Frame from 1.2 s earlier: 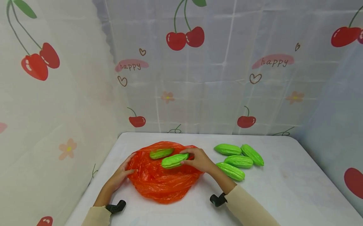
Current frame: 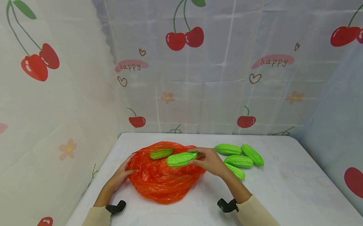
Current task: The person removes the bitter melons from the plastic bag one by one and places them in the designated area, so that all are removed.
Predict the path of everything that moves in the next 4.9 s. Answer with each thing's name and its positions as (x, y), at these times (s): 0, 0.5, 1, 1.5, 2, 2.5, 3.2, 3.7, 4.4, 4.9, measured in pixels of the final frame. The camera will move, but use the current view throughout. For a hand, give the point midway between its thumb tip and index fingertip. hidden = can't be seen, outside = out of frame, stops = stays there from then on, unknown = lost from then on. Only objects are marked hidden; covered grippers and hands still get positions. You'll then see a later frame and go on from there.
green bitter melon: (181, 159) (190, 154) (196, 151) (201, 150) (209, 145) (218, 141) (229, 137) (238, 136) (251, 135) (260, 137)
right hand: (190, 158) (198, 152) (204, 151) (210, 149) (218, 145) (227, 141) (237, 138) (246, 137) (261, 136) (270, 138)

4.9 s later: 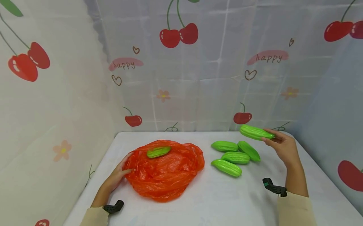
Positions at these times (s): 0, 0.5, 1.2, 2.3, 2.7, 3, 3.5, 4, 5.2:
green bitter melon: (256, 133) (260, 134) (263, 140) (264, 149) (264, 149) (265, 149) (263, 149) stops
right hand: (266, 134) (270, 136) (272, 142) (271, 150) (272, 151) (271, 151) (270, 151) (275, 148) (272, 134)

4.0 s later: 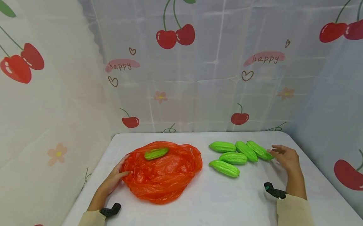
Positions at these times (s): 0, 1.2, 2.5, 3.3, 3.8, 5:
right hand: (273, 148) (269, 134) (234, 135) (214, 143) (204, 148) (172, 157)

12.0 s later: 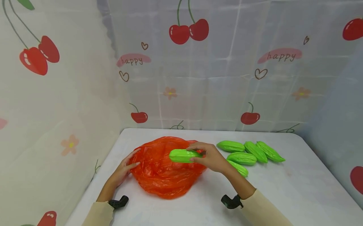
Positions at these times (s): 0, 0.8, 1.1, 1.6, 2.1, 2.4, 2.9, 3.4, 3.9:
green bitter melon: (185, 156) (205, 156) (214, 157) (232, 156) (247, 161) (255, 165) (265, 170) (267, 176) (266, 176)
right hand: (190, 156) (211, 154) (220, 155) (240, 155) (257, 159) (265, 163) (273, 168) (274, 171) (273, 172)

